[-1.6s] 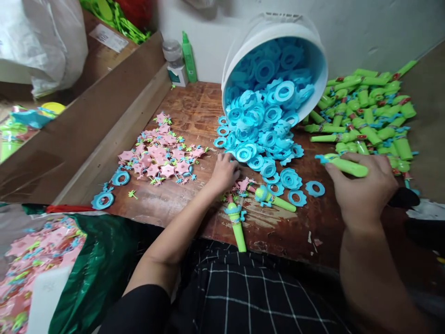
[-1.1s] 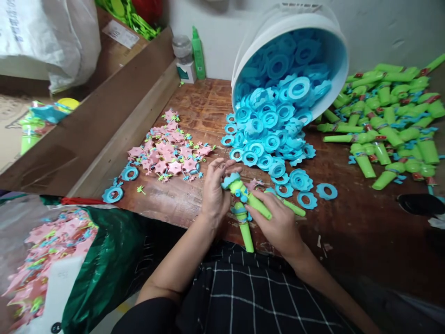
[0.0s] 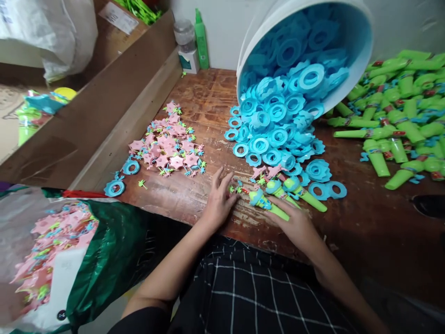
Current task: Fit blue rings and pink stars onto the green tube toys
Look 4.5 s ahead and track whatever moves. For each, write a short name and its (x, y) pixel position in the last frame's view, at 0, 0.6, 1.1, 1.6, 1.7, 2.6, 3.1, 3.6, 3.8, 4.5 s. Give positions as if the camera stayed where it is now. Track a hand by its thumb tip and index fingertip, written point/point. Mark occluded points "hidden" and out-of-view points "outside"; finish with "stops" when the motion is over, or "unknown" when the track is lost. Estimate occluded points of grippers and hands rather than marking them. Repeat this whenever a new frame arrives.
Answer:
green tube toy: (268, 205) (269, 216) (267, 215) (250, 203) (251, 204) (281, 229) hidden hidden hidden hidden
green tube toy with ring and star: (305, 194) (305, 194) (305, 194) (305, 194) (305, 194) (289, 203) hidden hidden hidden hidden
green tube toy with ring and star: (282, 194) (282, 194) (282, 194) (282, 194) (282, 194) (278, 211) hidden hidden hidden hidden
blue ring: (257, 198) (257, 210) (255, 209) (244, 202) (245, 203) (273, 231) hidden hidden hidden hidden
blue ring: hidden hidden hidden hidden hidden hidden (254, 160) (254, 158) (250, 157) (242, 189)
pink star: (236, 188) (236, 194) (237, 194) (237, 195) (238, 195) (245, 227) hidden hidden hidden hidden
left hand: (233, 191)/(233, 174) (238, 199)/(241, 185) (238, 202)/(241, 182) (237, 201)/(239, 178) (237, 200)/(237, 177) (251, 166)/(250, 158) (255, 168)/(259, 149) (257, 164)/(257, 149) (256, 163)/(251, 148) (244, 177)/(246, 171)
right hand: (266, 210)/(265, 198) (265, 219)/(263, 206) (263, 218)/(261, 206) (254, 207)/(256, 209) (255, 209)/(256, 207) (291, 221)/(301, 197) unknown

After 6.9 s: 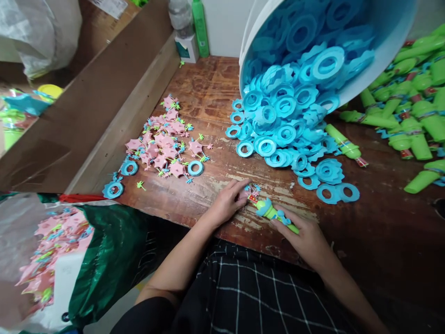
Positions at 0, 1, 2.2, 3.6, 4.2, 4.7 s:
green tube toy: (276, 216) (276, 203) (290, 202) stops
green tube toy: (345, 145) (345, 145) (253, 204) (270, 212) (271, 212) (261, 202)
blue ring: (264, 208) (264, 198) (278, 192) stops
blue ring: hidden hidden (229, 183) (260, 207) (259, 205) (253, 198)
pink star: (250, 192) (246, 186) (259, 180) stops
left hand: (244, 197)/(252, 181) (245, 188)/(244, 168) (226, 166)/(232, 162) (241, 197)/(246, 184) stops
right hand: (275, 219)/(271, 205) (278, 212)/(270, 193) (256, 214)/(254, 199) (268, 216)/(267, 207) (268, 216)/(268, 205) (268, 211)/(270, 205)

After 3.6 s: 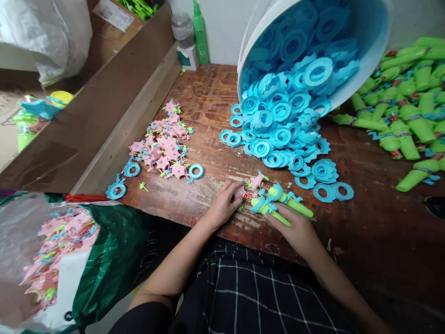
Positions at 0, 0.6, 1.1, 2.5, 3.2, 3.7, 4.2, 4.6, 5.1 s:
green tube toy: (269, 210) (270, 210) (260, 201) hidden (274, 193) stops
green tube toy: hidden hidden hidden (257, 201) (240, 214) (251, 198) (266, 205) (265, 201) (271, 209)
blue ring: (259, 205) (259, 205) (254, 199) hidden (264, 185) stops
blue ring: (196, 171) (196, 171) (196, 171) (206, 181) (229, 207) (243, 190) (255, 199) (255, 194) (260, 202)
pink star: (240, 192) (239, 190) (238, 188) (245, 174) stops
pink star: hidden hidden hidden hidden hidden hidden hidden (224, 177) (240, 191)
left hand: (240, 197)/(245, 184) (241, 197)/(246, 183) (241, 197)/(246, 182) (211, 183)/(206, 171) (234, 190)/(224, 175) (184, 173)/(185, 161) (236, 188)/(238, 174) (226, 182)/(227, 168) (239, 193)/(243, 179)
right hand: (267, 214)/(265, 206) (267, 214)/(266, 204) (266, 209)/(268, 203) (259, 207)/(255, 191) (236, 221)/(232, 205) (247, 202)/(244, 194) (263, 209)/(260, 196) (263, 206)/(262, 194) (268, 213)/(266, 201)

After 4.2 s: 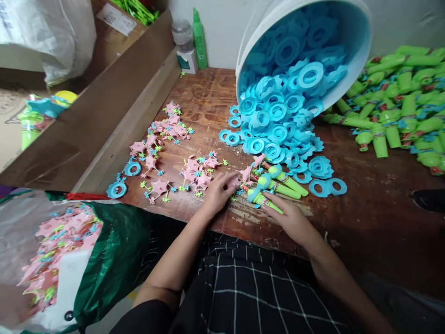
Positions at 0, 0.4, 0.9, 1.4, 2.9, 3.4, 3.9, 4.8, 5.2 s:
green tube toy: (286, 180) (286, 180) (286, 180) (286, 180) (381, 181) hidden hidden hidden hidden
green tube toy: (278, 186) (278, 186) (278, 186) (278, 186) (347, 177) hidden hidden hidden hidden
green tube toy: (264, 200) (264, 196) (269, 204) (266, 198) (324, 172) hidden hidden hidden hidden
green tube toy: hidden hidden hidden hidden hidden hidden hidden (382, 185) (271, 204)
blue ring: (276, 172) (276, 172) (276, 172) (276, 172) (415, 180) hidden hidden hidden hidden
blue ring: (265, 181) (265, 181) (265, 181) (265, 181) (357, 162) hidden hidden hidden hidden
blue ring: (254, 195) (254, 190) (259, 198) (254, 193) (330, 157) hidden hidden hidden hidden
blue ring: hidden hidden hidden hidden hidden hidden hidden (265, 178) (265, 192)
pink star: (258, 161) (258, 161) (258, 161) (258, 161) outside hidden hidden hidden hidden
pink star: (245, 173) (245, 173) (245, 173) (245, 173) (394, 137) hidden hidden hidden hidden
pink star: hidden (224, 174) (239, 187) (239, 186) (337, 127) hidden hidden hidden hidden
left hand: (235, 185)/(237, 171) (226, 179)/(227, 166) (238, 190)/(242, 176) (240, 191)/(243, 178) (291, 181)/(292, 166) (290, 185)/(296, 176) (281, 180)/(296, 170) (266, 170)/(266, 163) (271, 180)/(263, 169)
right hand: (262, 204)/(259, 193) (262, 201)/(261, 190) (267, 207)/(265, 197) (263, 201)/(263, 197) (332, 183)/(326, 160) unknown

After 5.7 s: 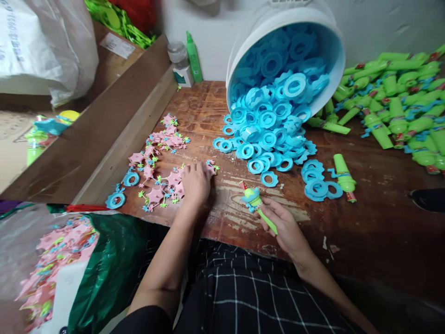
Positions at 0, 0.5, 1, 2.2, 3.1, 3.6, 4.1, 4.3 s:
green tube toy: (260, 210) (271, 209) (267, 210) (251, 190) (270, 187) stops
green tube toy: (344, 176) (344, 176) (344, 176) (344, 176) (364, 163) (256, 200) (241, 208) (245, 200)
blue ring: (252, 196) (262, 204) (259, 206) (250, 195) hidden hidden (268, 184) (268, 184)
blue ring: hidden hidden hidden hidden (272, 171) (249, 193) (233, 203) (238, 194)
pink star: (209, 169) (240, 192) (240, 193) (239, 191) (249, 175) stops
pink star: hidden hidden hidden hidden hidden hidden (188, 174) (208, 171)
left hand: (208, 170)/(205, 164) (240, 197)/(244, 184) (241, 199)/(246, 186) (240, 195)/(244, 183) (272, 176)/(275, 167) (254, 178)/(248, 163) (187, 169)/(186, 165) (207, 172)/(205, 166)
right hand: (259, 205)/(254, 201) (270, 213)/(267, 201) (266, 213)/(263, 202) (258, 194)/(262, 199) (350, 172)/(359, 165) (257, 206)/(260, 195) (241, 214)/(238, 201) (245, 205)/(243, 192)

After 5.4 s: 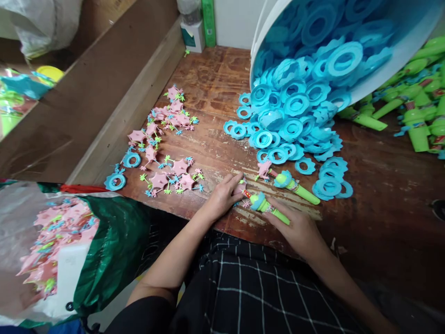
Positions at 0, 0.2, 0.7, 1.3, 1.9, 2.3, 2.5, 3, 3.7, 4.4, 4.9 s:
green tube toy: (268, 208) (264, 206) (282, 205) (289, 196) stops
green tube toy: hidden hidden hidden (374, 107) (275, 195) (257, 198) (246, 217) (260, 202) (273, 209) (269, 209) (254, 198)
blue ring: (258, 201) (254, 198) (267, 196) (280, 202) (280, 202) (280, 202) (280, 202) (280, 202) (280, 202) (280, 202) hidden
blue ring: hidden hidden hidden (238, 130) (248, 167) (253, 195) (235, 212) (248, 196) (261, 203) (257, 203) (246, 197)
pink star: (240, 188) (239, 188) (247, 190) (269, 199) stops
pink star: hidden hidden hidden hidden hidden hidden (190, 180) (221, 184) (238, 192) stops
pink star: hidden hidden hidden hidden hidden hidden (179, 168) (226, 172) (214, 177) stops
left hand: (241, 193)/(245, 174) (241, 192)/(245, 173) (243, 178)/(245, 159) (235, 140)/(242, 124) (244, 151)/(244, 160) (252, 182)/(248, 170) (208, 187)/(204, 171) (225, 190)/(228, 173) (239, 197)/(240, 180) (240, 198)/(238, 177) (239, 195)/(241, 181)
right hand: (267, 211)/(263, 198) (264, 212)/(263, 199) (280, 202)/(274, 191) (355, 123)/(363, 120) (273, 203)/(270, 186) (261, 205)/(252, 192) (248, 217)/(240, 209) (259, 207)/(255, 195) (273, 213)/(271, 203) (268, 212)/(266, 202) (260, 203)/(268, 207)

